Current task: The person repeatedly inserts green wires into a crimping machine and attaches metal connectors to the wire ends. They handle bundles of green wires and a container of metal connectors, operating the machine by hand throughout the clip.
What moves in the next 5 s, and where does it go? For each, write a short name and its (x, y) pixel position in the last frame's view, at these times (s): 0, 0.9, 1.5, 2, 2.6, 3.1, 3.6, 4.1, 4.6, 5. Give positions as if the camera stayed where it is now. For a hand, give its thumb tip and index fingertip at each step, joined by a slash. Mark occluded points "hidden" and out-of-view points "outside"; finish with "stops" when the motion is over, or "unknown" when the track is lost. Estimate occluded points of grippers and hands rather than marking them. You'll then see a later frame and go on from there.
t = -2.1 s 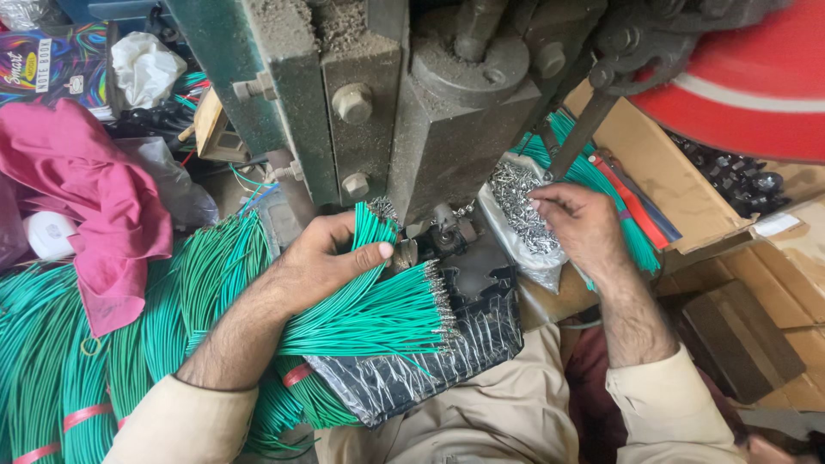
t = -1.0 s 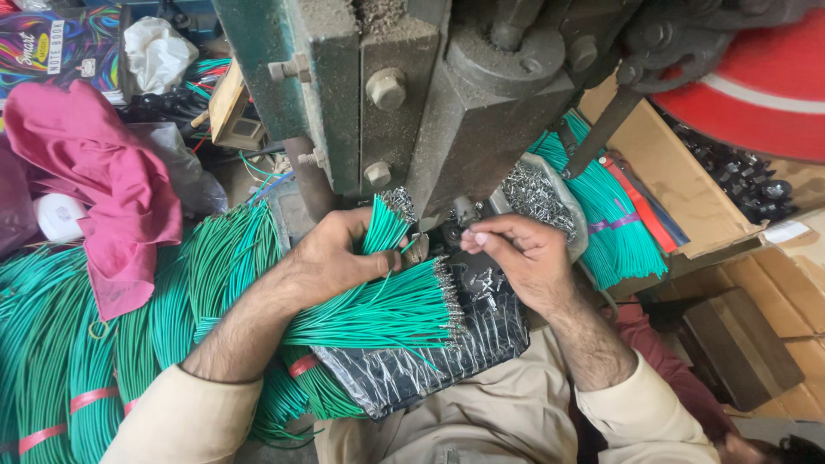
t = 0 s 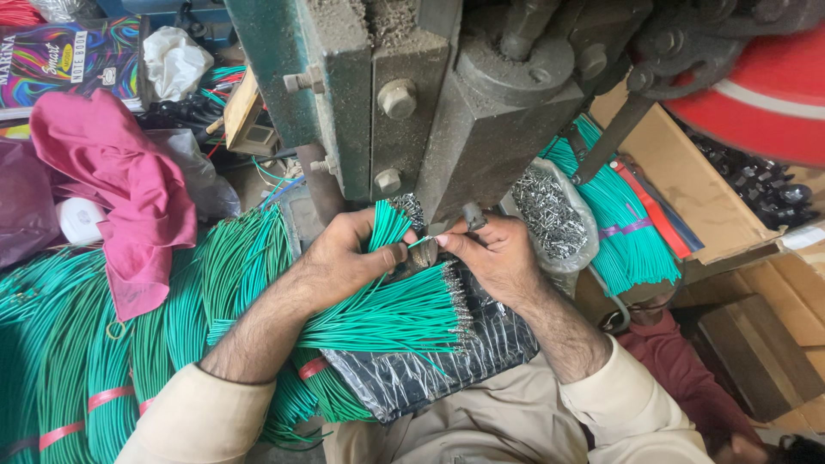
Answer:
left hand: (402, 254)/(410, 241) (411, 245)/(411, 245) (411, 249)/(410, 256) (410, 245)/(420, 238) (418, 256)/(415, 259) (410, 254)/(403, 257) (407, 249)/(404, 254) stops
right hand: (444, 241)/(443, 240) (482, 259)/(473, 249) (503, 266)/(497, 257) (506, 276)/(502, 265) (510, 247)/(498, 240) (451, 239)/(446, 238) (450, 239)/(445, 241) (491, 266)/(485, 256) (503, 266)/(503, 258) (457, 242)/(455, 234)

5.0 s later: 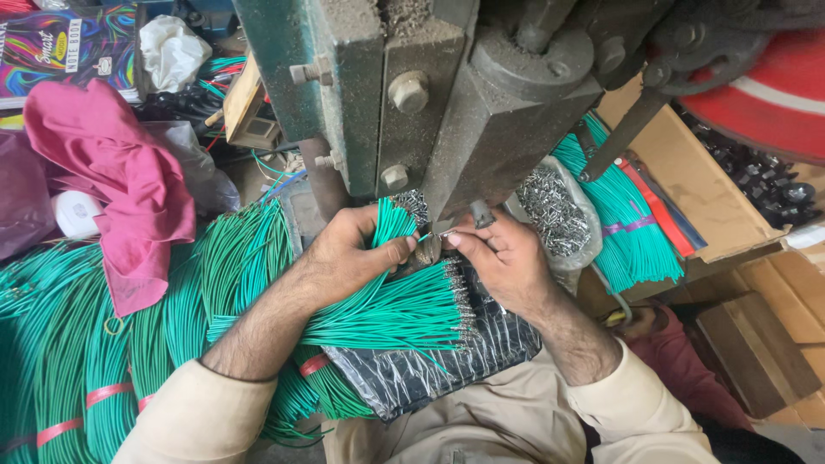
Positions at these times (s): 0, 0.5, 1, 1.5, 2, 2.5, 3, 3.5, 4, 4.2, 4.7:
right hand: (459, 239)/(456, 230) (446, 238)/(445, 234) (457, 252)/(450, 241) (495, 272)/(497, 263) (482, 230)/(476, 221) (444, 237)/(444, 236) (445, 237)/(448, 239) (488, 259)/(483, 249) (482, 259)/(485, 252) (479, 240)/(471, 233) (456, 237)/(455, 230)

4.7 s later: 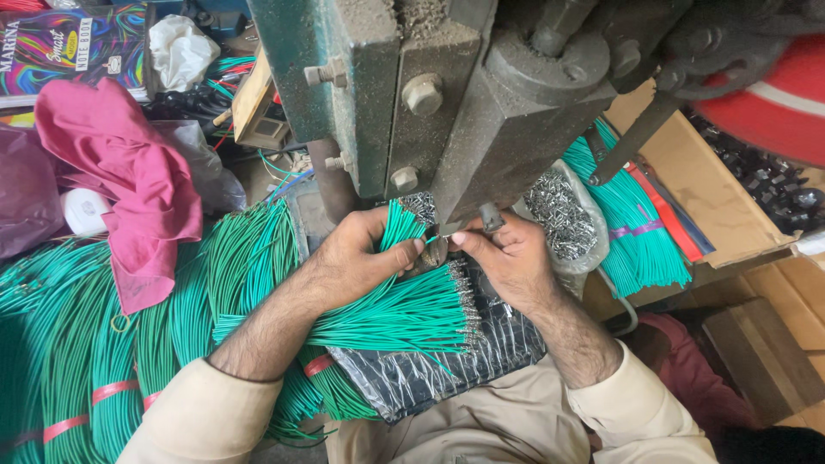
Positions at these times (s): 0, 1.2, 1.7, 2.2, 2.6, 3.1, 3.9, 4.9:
right hand: (461, 238)/(460, 232) (464, 238)/(458, 231) (455, 240)/(450, 233) (452, 239)/(456, 239) (464, 253)/(457, 244) (496, 273)/(494, 265) (459, 233)/(458, 231) (451, 237)/(450, 236)

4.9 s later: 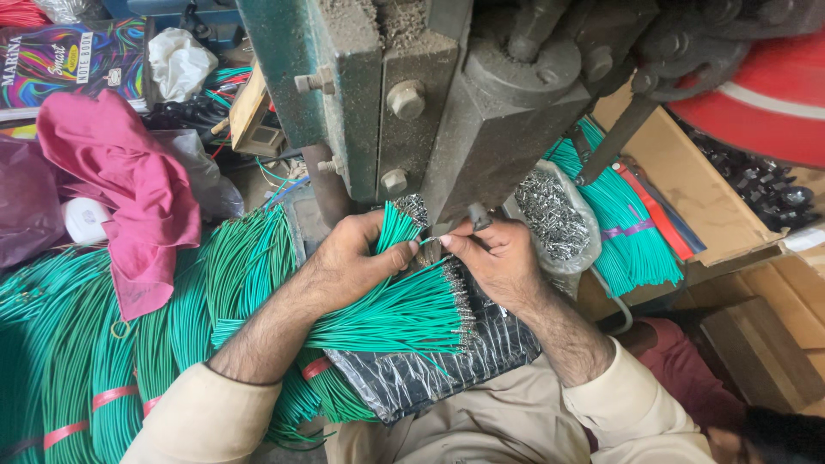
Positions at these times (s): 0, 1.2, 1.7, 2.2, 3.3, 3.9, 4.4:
right hand: (447, 240)/(446, 239) (485, 257)/(478, 244) (449, 242)/(449, 240) (447, 242)/(450, 243) (469, 238)/(461, 229) (445, 241)/(449, 242) (496, 311)/(485, 294)

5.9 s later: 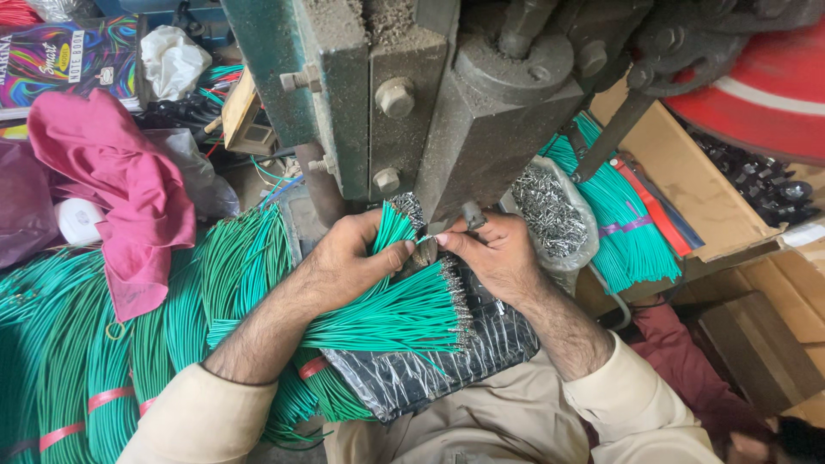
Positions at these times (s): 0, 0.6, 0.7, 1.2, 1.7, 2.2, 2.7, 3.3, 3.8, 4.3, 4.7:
right hand: (443, 240)/(446, 240) (444, 241)/(442, 239) (444, 240)/(441, 236) (505, 266)/(498, 256) (491, 273)/(489, 264) (454, 237)/(450, 230) (442, 240)/(445, 240) (446, 252)/(440, 241) (492, 304)/(489, 294) (490, 246)/(480, 238) (458, 234)/(453, 223)

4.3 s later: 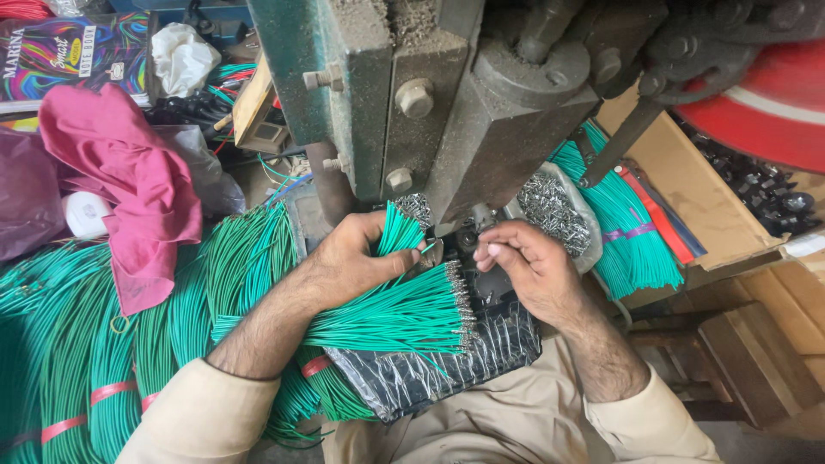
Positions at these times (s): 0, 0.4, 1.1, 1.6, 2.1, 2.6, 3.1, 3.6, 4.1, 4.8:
right hand: (493, 249)/(483, 241) (462, 237)/(457, 226) (448, 244)/(448, 241) (447, 244)/(445, 238) (501, 308)/(487, 288) (528, 236)/(523, 219) (554, 218)/(549, 208) (501, 287)/(498, 280) (488, 241)/(480, 236) (453, 242)/(448, 237)

